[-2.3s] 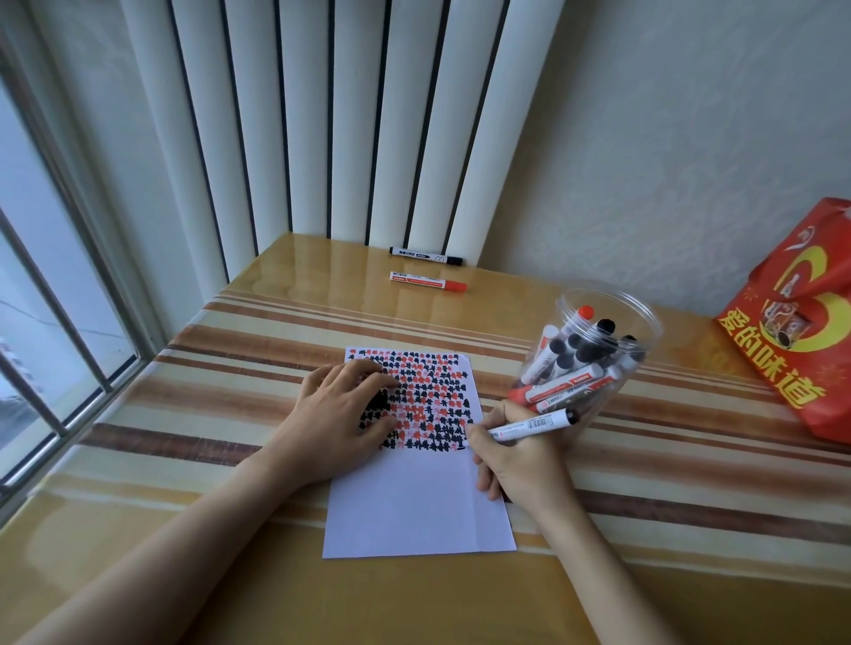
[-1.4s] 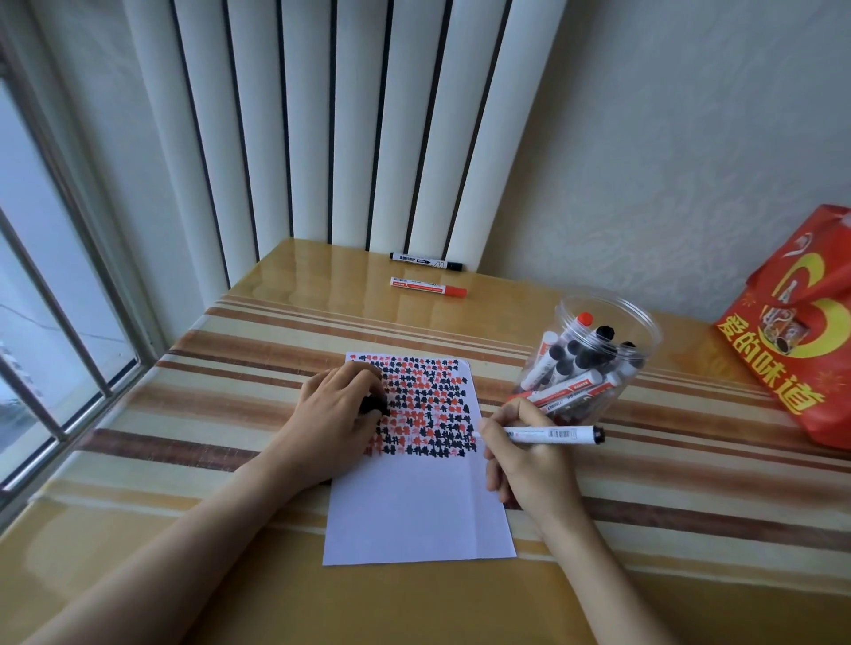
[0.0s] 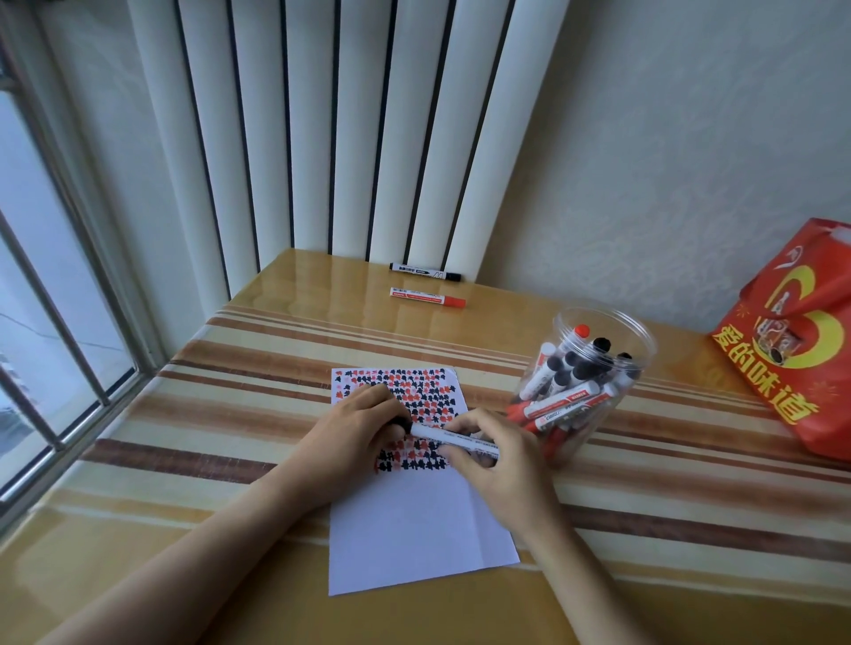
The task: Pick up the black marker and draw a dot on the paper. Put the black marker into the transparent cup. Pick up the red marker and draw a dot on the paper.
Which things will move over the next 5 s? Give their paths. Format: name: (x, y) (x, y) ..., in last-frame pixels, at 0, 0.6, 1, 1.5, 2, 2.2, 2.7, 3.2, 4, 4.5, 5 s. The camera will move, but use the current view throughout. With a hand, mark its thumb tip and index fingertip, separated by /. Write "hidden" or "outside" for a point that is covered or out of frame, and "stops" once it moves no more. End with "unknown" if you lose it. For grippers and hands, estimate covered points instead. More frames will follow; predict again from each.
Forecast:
black whiteboard marker: (452, 439) (451, 441) (619, 312) (624, 332) (629, 350) stops
red whiteboard marker: (427, 297) (427, 297) (427, 297) (427, 297) (427, 297) (427, 297) (423, 305) (455, 424) (461, 462) (456, 462) (475, 435)
red marker cap: (455, 302) (455, 302) (455, 302) (455, 302) (455, 302) (455, 302) (433, 352) (401, 427) (426, 453) (433, 452) (391, 414)
left hand: (397, 422)/(403, 424) (398, 419)/(403, 427) (397, 418)/(399, 370) (398, 438)/(399, 387) (404, 432)/(409, 383) (403, 429)/(409, 382) (403, 428)/(406, 380) (407, 429)/(413, 396) (431, 451)/(430, 448) (432, 448)/(436, 435) (393, 421)/(398, 408)
right hand: (442, 449)/(449, 438) (436, 435)/(447, 440) (651, 309)/(660, 287) (609, 315)/(602, 328) (454, 330)/(445, 336) (433, 322)/(425, 313) (450, 307)/(449, 301) (423, 430)/(426, 425) (439, 454)/(447, 472) (437, 450)/(454, 474) (475, 421)/(478, 464)

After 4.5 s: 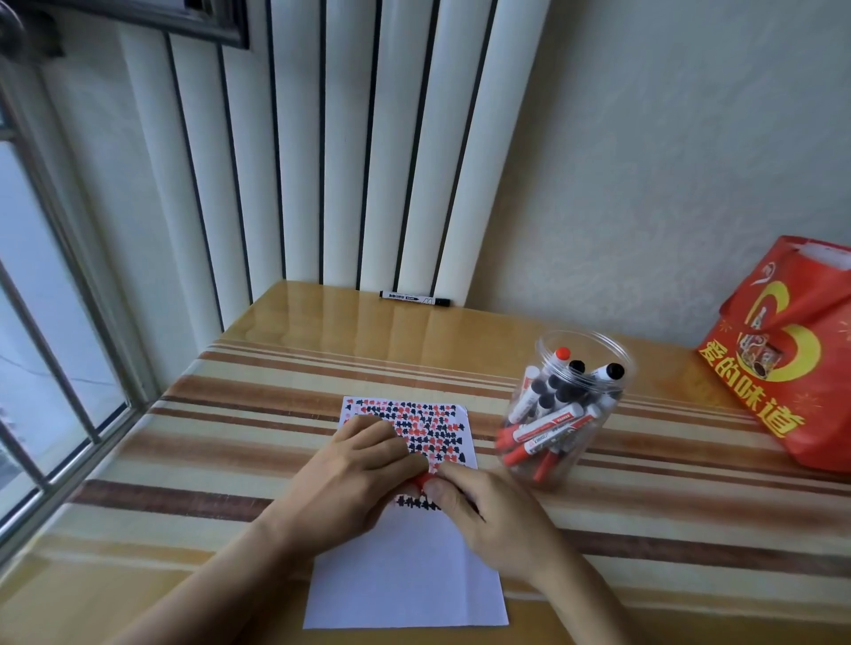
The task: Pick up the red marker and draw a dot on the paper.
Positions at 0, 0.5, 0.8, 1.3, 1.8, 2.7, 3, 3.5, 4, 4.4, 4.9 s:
red whiteboard marker: (445, 489) (463, 461) (479, 460) (519, 456) (519, 467) (515, 467) (515, 467) (516, 466) (469, 475) (439, 464) (444, 467)
red marker cap: (422, 480) (381, 444) (374, 444) (370, 439) (370, 437) (371, 438) (370, 437) (370, 437) (412, 460) (401, 455) (401, 456)
left hand: (421, 476)/(425, 463) (383, 450)/(388, 436) (376, 448)/(384, 425) (386, 458)/(379, 404) (387, 455)/(379, 406) (386, 457)/(379, 407) (385, 457)/(378, 406) (371, 442)/(373, 425) (407, 465)/(410, 454) (388, 461)/(399, 445) (397, 450)/(403, 446)
right hand: (426, 479)/(445, 502) (463, 447)/(468, 491) (483, 442)/(468, 431) (483, 438)/(480, 447) (472, 473)/(491, 480) (471, 474)/(489, 481) (469, 475)/(487, 482) (465, 453)/(484, 466) (440, 463)/(448, 469) (455, 464)/(445, 461) (433, 471)/(441, 461)

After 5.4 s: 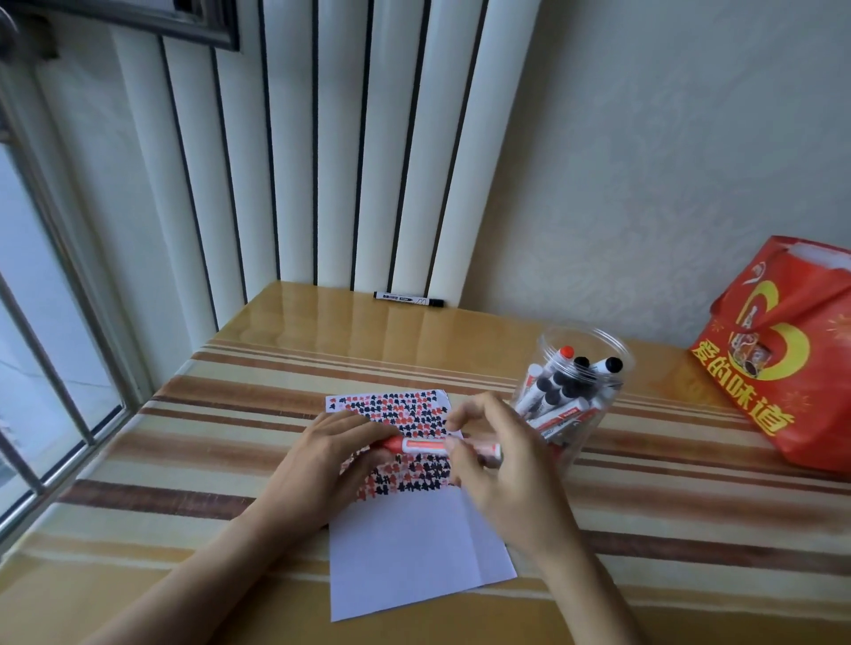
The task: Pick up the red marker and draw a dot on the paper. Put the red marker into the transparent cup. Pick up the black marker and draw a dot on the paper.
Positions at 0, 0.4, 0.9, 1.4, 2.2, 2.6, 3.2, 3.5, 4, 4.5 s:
red whiteboard marker: (439, 447) (636, 292) (608, 325) (588, 349) stops
black whiteboard marker: (408, 299) (408, 299) (408, 299) (408, 299) (399, 316) (430, 426) (404, 462) (399, 460) (401, 462) hidden
red marker cap: (391, 443) (583, 304) hidden hidden hidden hidden hidden hidden hidden hidden
left hand: (388, 448)/(399, 428) (365, 451)/(368, 424) (358, 453)/(375, 415) (360, 448)/(379, 404) (360, 450)/(377, 407) (381, 457)/(393, 428) (380, 451)/(367, 465) (380, 445)/(370, 457) (388, 448)/(378, 459) (371, 432)/(366, 448)
right hand: (447, 434)/(450, 431) (680, 267)/(670, 270) (576, 313)/(587, 320) (417, 329)/(413, 319) (423, 321)/(422, 306) (403, 439)/(411, 430) (391, 481)/(397, 459) (391, 468)/(406, 471) (400, 466)/(425, 484) (387, 464)/(411, 476)

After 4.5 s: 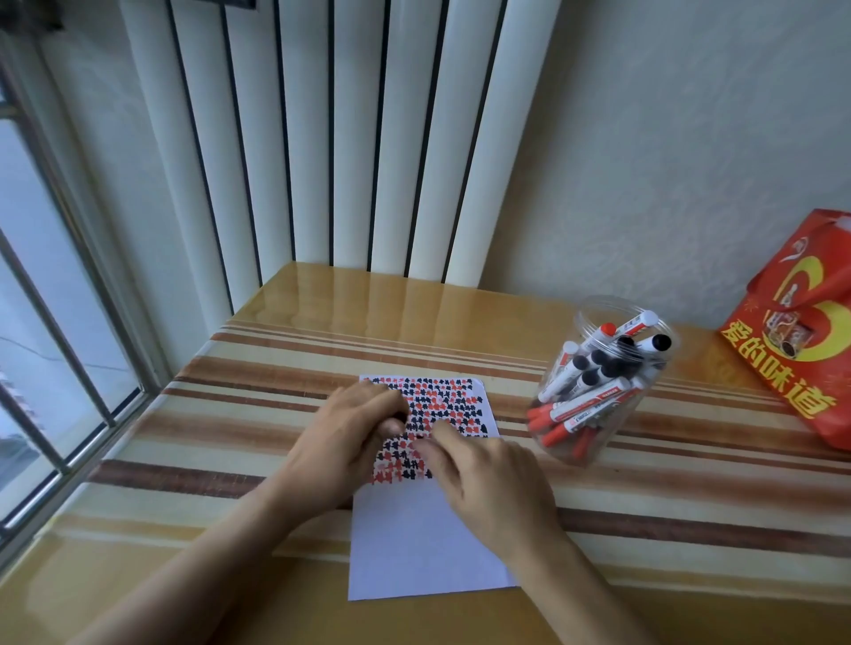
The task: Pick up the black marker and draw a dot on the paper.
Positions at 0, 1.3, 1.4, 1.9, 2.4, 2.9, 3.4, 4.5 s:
black whiteboard marker: hidden (430, 455) (427, 456) (434, 454) (434, 453) (437, 452) (477, 436) (440, 441)
left hand: (404, 412)/(396, 429) (387, 422)/(383, 391) (387, 422)/(383, 390) (387, 422)/(383, 389) (387, 422)/(378, 398) (387, 423)/(380, 409) (395, 419)/(402, 412) (400, 429)/(391, 432)
right hand: (419, 445)/(443, 457) (380, 475)/(391, 481) (378, 475)/(388, 480) (384, 474)/(393, 481) (380, 472)/(391, 478) (385, 471)/(394, 479) (446, 425)/(435, 426) (429, 449)/(433, 440)

